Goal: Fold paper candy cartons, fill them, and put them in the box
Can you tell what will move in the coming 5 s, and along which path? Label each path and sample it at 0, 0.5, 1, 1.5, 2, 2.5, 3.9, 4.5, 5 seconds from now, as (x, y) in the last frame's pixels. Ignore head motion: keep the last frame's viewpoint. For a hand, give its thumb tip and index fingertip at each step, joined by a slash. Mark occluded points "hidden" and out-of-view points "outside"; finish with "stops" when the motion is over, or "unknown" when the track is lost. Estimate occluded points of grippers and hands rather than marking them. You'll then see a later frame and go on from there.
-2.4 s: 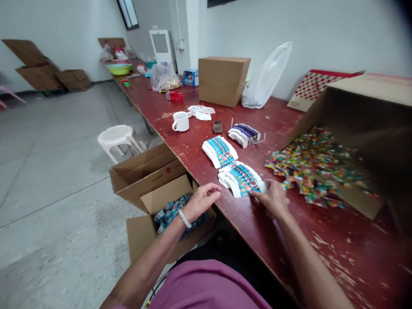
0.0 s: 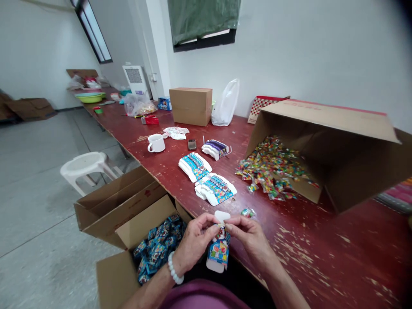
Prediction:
blue printed candy carton: (219, 245) (216, 248) (219, 240) (217, 248) (192, 270) (204, 236) (211, 245) stops
small clear packet of colorful candy: (248, 212) (248, 212) (248, 212) (248, 212) (247, 212) (231, 218) hidden hidden hidden
left hand: (223, 227)/(222, 227) (214, 216)/(230, 226) (216, 214)/(235, 231) (221, 223)/(226, 219) (191, 273)/(194, 254) (206, 243)/(207, 222) (213, 216)/(222, 216) (214, 218)/(226, 220) (213, 216)/(221, 213)
right hand: (226, 225)/(226, 224) (225, 225)/(225, 228) (222, 218)/(223, 225) (225, 226)/(222, 227) (244, 210)/(249, 211) (237, 216)/(238, 212) (223, 231)/(220, 234) (218, 232)/(215, 234) (215, 234)/(214, 223)

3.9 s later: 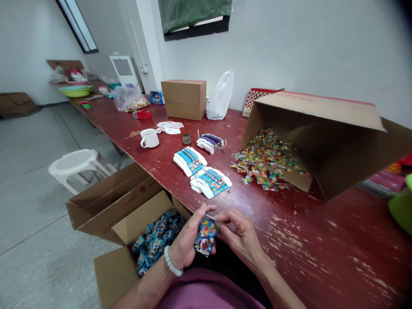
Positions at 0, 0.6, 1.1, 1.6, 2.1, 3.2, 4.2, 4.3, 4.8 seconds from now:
blue printed candy carton: hidden hidden hidden hidden (217, 183) (216, 184) (214, 223) (214, 223) (218, 218)
left hand: (207, 209)/(217, 209) (209, 210)/(221, 212) (207, 209)/(215, 206) (207, 210)/(223, 216) (205, 212)/(212, 209) (185, 206)/(186, 201) (225, 226)/(227, 231) (226, 224)/(227, 228) (219, 219)/(212, 200)
right hand: (217, 223)/(214, 225) (213, 224)/(210, 226) (210, 226)/(208, 215) (211, 221)/(209, 226) (200, 251)/(205, 215) (225, 180)/(229, 183) (221, 218)/(224, 194) (221, 215)/(223, 202) (224, 209)/(225, 204)

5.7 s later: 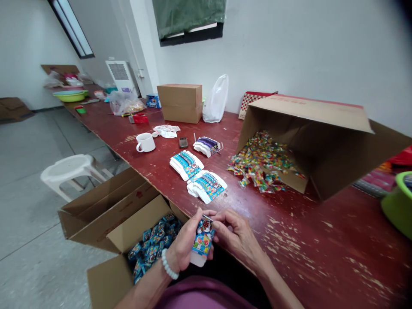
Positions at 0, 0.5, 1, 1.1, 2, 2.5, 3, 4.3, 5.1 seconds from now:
blue printed candy carton: (203, 240) (206, 236) (206, 239) (208, 236) (192, 240) (203, 224) (205, 230) (194, 239) (195, 242)
small clear packet of colorful candy: hidden hidden hidden hidden (242, 194) (217, 205) (212, 214) hidden hidden
left hand: (204, 210)/(216, 214) (205, 209)/(220, 211) (208, 212)/(217, 211) (212, 217)/(215, 211) (191, 254)/(201, 235) (208, 233)/(212, 216) (208, 241)/(216, 219) (197, 210)/(210, 214) (201, 215)/(212, 213)
right hand: (214, 223)/(213, 227) (212, 218)/(217, 223) (212, 223)/(210, 223) (226, 206)/(224, 206) (245, 193)/(246, 189) (221, 205)/(220, 205) (216, 212)/(212, 209) (205, 226)/(204, 228) (202, 228)/(202, 226)

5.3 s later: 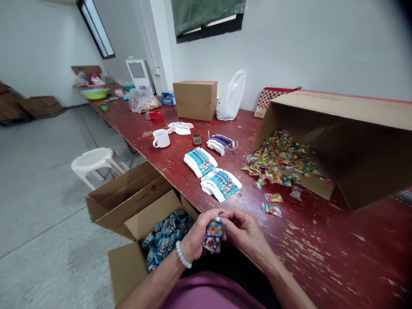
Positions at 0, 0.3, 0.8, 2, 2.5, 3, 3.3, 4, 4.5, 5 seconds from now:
blue printed candy carton: hidden hidden (227, 184) (227, 188) (222, 236) (223, 231) (227, 220) (228, 230) (222, 234) (227, 230)
left hand: (217, 210)/(227, 212) (214, 208)/(227, 216) (209, 204)/(218, 205) (189, 205)/(188, 197) (222, 241)/(235, 247) (236, 231)/(234, 230) (230, 222)/(221, 206) (228, 217)/(229, 217) (219, 207)/(231, 211) (223, 206)/(236, 213)
right hand: (221, 217)/(219, 223) (220, 222)/(217, 229) (209, 241)/(206, 211) (236, 184)/(238, 185) (225, 216)/(223, 204) (224, 219)/(221, 220) (228, 213)/(229, 203) (232, 212)/(234, 209) (232, 215)/(229, 222) (229, 210)/(229, 215)

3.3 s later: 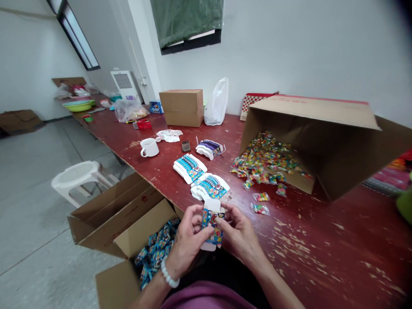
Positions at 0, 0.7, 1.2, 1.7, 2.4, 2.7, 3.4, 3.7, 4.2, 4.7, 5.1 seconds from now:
blue printed candy carton: (212, 226) (213, 235) (208, 240) (212, 236) (210, 238) (203, 236) (221, 242) (219, 236) (209, 230) (207, 240) (207, 242)
small clear packet of colorful candy: (261, 197) (261, 197) (261, 197) (261, 197) (259, 197) (258, 196) (223, 216) (227, 218) hidden hidden hidden
left hand: (217, 227)/(209, 211) (216, 222)/(217, 222) (207, 213)/(220, 216) (210, 211)/(225, 217) (216, 231)/(216, 222) (209, 230)/(204, 215) (222, 248)/(223, 227) (223, 244)/(225, 226) (207, 209)/(220, 217) (209, 219)/(220, 229) (208, 210)/(223, 216)
right hand: (216, 218)/(217, 208) (218, 217)/(221, 213) (218, 219)/(217, 227) (216, 215)/(217, 220) (255, 194)/(255, 191) (257, 192)/(261, 195) (228, 211)/(230, 214) (230, 213)/(229, 215) (223, 220)/(220, 218) (216, 225)/(214, 225) (217, 229)/(217, 232)

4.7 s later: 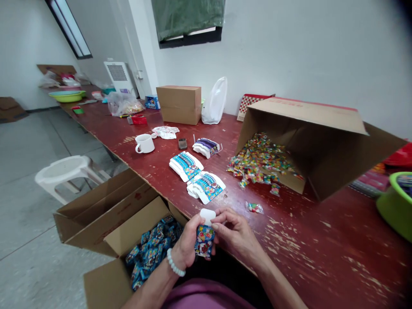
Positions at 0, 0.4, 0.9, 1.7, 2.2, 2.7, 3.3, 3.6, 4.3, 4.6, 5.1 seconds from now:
blue printed candy carton: (205, 238) (205, 240) (207, 240) (185, 237) hidden hidden hidden hidden hidden hidden hidden
blue printed candy carton: hidden hidden hidden (212, 187) (212, 186) (214, 188) (211, 232) (208, 227) (209, 222) (212, 232) (208, 234)
left hand: (205, 217)/(216, 227) (205, 209)/(219, 215) (209, 212)/(220, 220) (185, 214)/(191, 213) (173, 220)/(175, 215) (190, 206)/(191, 202) (216, 245)/(228, 237) (224, 239)/(221, 244) (210, 219)/(201, 200) (213, 217)/(210, 218) (207, 207)/(216, 213)
right hand: (213, 223)/(211, 223) (214, 228)/(214, 231) (211, 223)/(211, 228) (189, 251)/(190, 211) (214, 191)/(223, 185) (227, 184)/(228, 186) (218, 205)/(217, 207) unknown

